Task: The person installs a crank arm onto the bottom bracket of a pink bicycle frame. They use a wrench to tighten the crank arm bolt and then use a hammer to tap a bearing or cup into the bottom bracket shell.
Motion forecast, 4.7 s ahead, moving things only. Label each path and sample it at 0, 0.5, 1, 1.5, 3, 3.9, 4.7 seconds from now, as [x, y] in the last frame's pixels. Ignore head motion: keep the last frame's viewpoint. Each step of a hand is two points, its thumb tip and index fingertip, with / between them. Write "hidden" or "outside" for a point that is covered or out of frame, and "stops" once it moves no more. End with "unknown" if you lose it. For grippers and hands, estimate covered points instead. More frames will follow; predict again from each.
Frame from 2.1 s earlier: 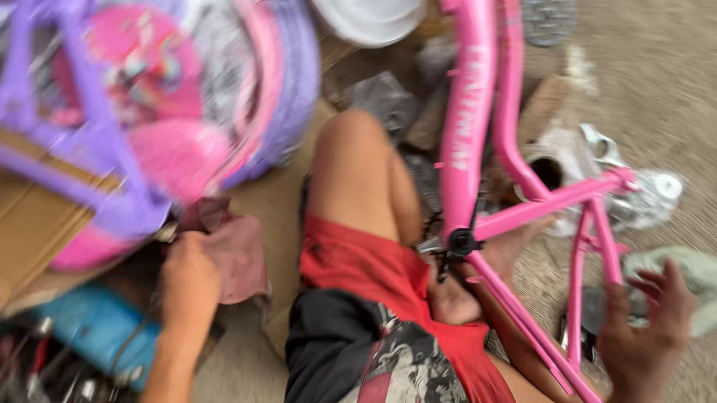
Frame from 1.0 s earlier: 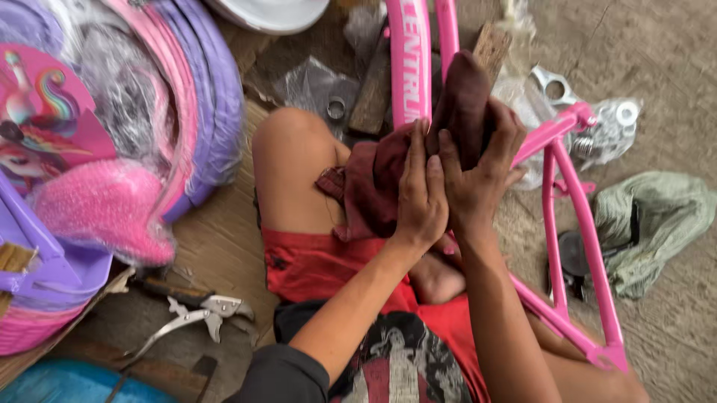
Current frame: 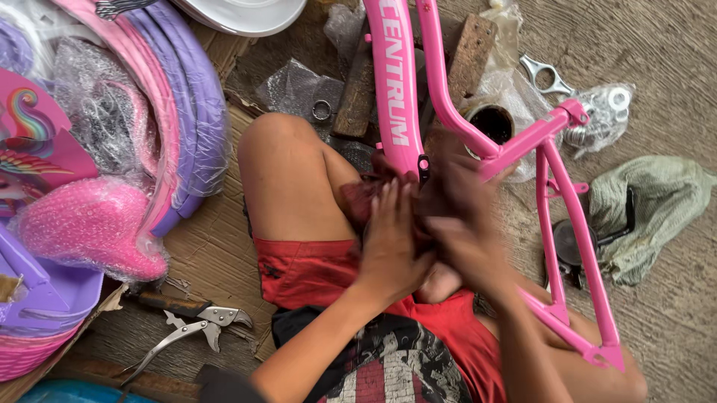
pink bicycle frame: [499, 160] [499, 160] [499, 160] [499, 160] [483, 161] [448, 200] [386, 216]
maroon rag: [417, 199] [390, 210] [420, 280] [426, 244] [230, 217] [174, 230] [174, 230]
left hand: [432, 244]/[398, 185] [426, 223]/[420, 203] [410, 299]/[397, 258] [430, 275]/[428, 247] [240, 206]/[230, 174] [322, 275]/[338, 227] [324, 309]/[319, 262]
right hand: [431, 213]/[455, 157] [408, 237]/[412, 195] [438, 295]/[441, 255] [448, 284]/[445, 240] [552, 241]/[570, 225] [572, 249]/[579, 209] [512, 212]/[510, 181]

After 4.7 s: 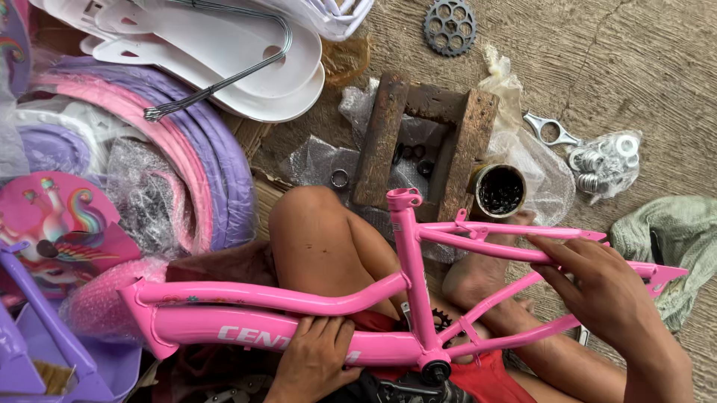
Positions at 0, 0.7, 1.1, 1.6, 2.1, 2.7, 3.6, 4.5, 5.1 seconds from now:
pink bicycle frame: [412, 280] [414, 276] [418, 275] [402, 272] [403, 271] [417, 268] [410, 264] [407, 263] [400, 268]
black crank arm: [409, 387] [409, 387] [409, 387] [409, 387] [414, 380] [417, 376] [378, 366] [411, 369] [401, 372]
dark metal washer: hidden hidden hidden hidden hidden [397, 159] [381, 364] [438, 363] [438, 364]
left hand: [355, 372]/[348, 324] [366, 369]/[351, 326] [366, 372]/[351, 330] [376, 370]/[357, 333] [417, 390]/[418, 339] [446, 366]/[435, 348] [393, 380]/[377, 340] [432, 393]/[427, 365] [421, 382]/[425, 351]
right hand: [538, 269]/[532, 237] [395, 143]/[396, 137] [381, 142]/[386, 140] [381, 142]/[385, 128] [400, 148]/[401, 147] [387, 167]/[389, 163] [392, 362]/[386, 345] [459, 390]/[460, 370] [441, 382]/[447, 356]

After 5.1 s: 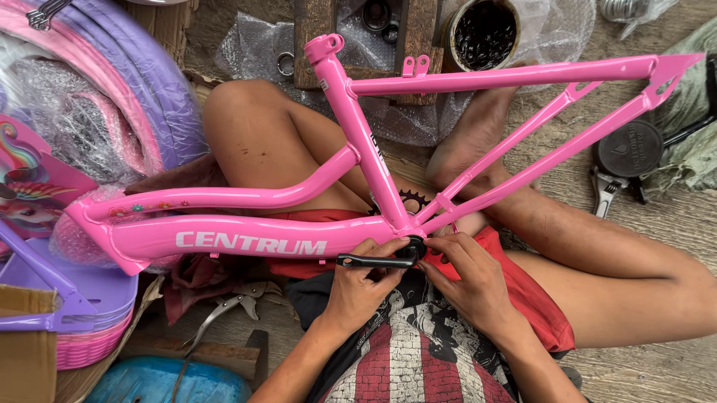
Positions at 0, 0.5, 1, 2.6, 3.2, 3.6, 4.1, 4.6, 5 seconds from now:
pink bicycle frame: [362, 152] [361, 153] [362, 151] hidden [397, 148] [370, 142] [370, 142] [374, 141] [368, 145]
black crank arm: [375, 261] [375, 264] [376, 265] hidden hidden [393, 255] [382, 264] [383, 255] [386, 257]
black lock nut: hidden hidden hidden hidden outside [400, 64] [374, 246] [357, 250] [367, 254]
right hand: [425, 267]/[429, 240] [421, 269]/[426, 247] [438, 253]/[437, 226] outside outside [408, 57]/[397, 42] [389, 233]/[393, 222] [484, 194]/[478, 187] [507, 182]/[512, 177]

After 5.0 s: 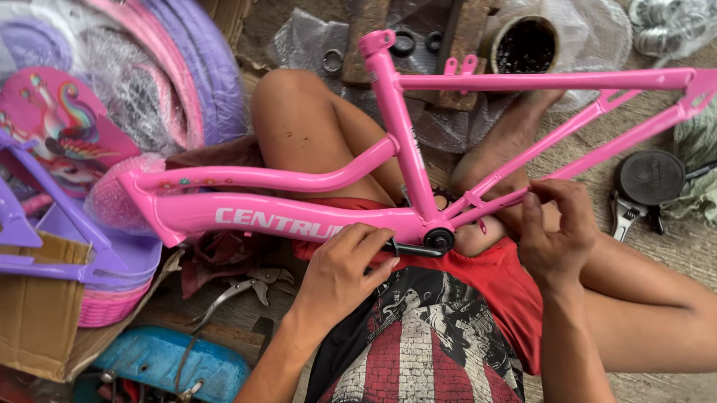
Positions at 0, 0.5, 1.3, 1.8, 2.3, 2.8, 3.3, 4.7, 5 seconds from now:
black lock nut: [391, 246] [442, 239] [435, 243] stops
left hand: [392, 265]/[388, 235] [440, 266]/[445, 237] [413, 267]/[415, 241] [417, 269]/[415, 248] [395, 264]/[391, 227] [424, 278]/[421, 247] [430, 277]/[427, 233] [429, 283]/[432, 239] [428, 285]/[431, 243]
right hand: [533, 193]/[538, 188] [513, 199]/[524, 187] [436, 268]/[443, 239] [439, 267]/[446, 241] [439, 266]/[446, 240] [443, 266]/[441, 238] [444, 269]/[449, 235] [440, 266]/[450, 239] [441, 269]/[451, 240]

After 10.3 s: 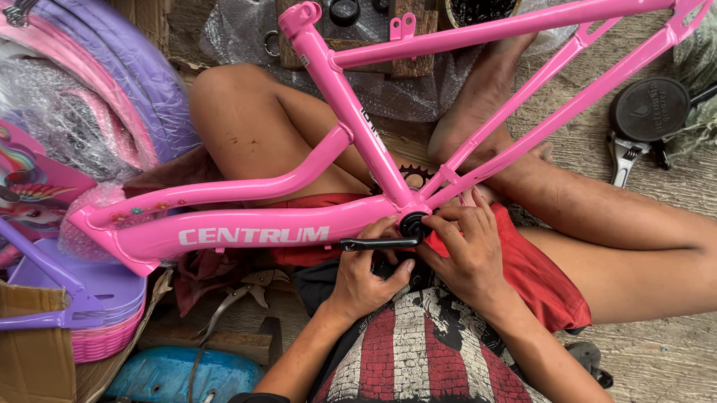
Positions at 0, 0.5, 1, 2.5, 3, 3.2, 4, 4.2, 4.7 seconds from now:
left hand: [411, 265]/[393, 214] [412, 263]/[403, 219] [413, 265]/[407, 223] [412, 268]/[409, 224] [412, 270]/[405, 225] [415, 270]/[410, 222] [412, 272]/[407, 227] [410, 271]/[407, 231] [413, 272]/[408, 224]
right hand: [420, 246]/[427, 218] [417, 240]/[436, 228] [423, 244]/[426, 218] [425, 243]/[423, 219] [430, 243]/[417, 218] [424, 246]/[428, 212] [433, 244]/[422, 220] [434, 242]/[416, 218] [429, 248]/[427, 221]

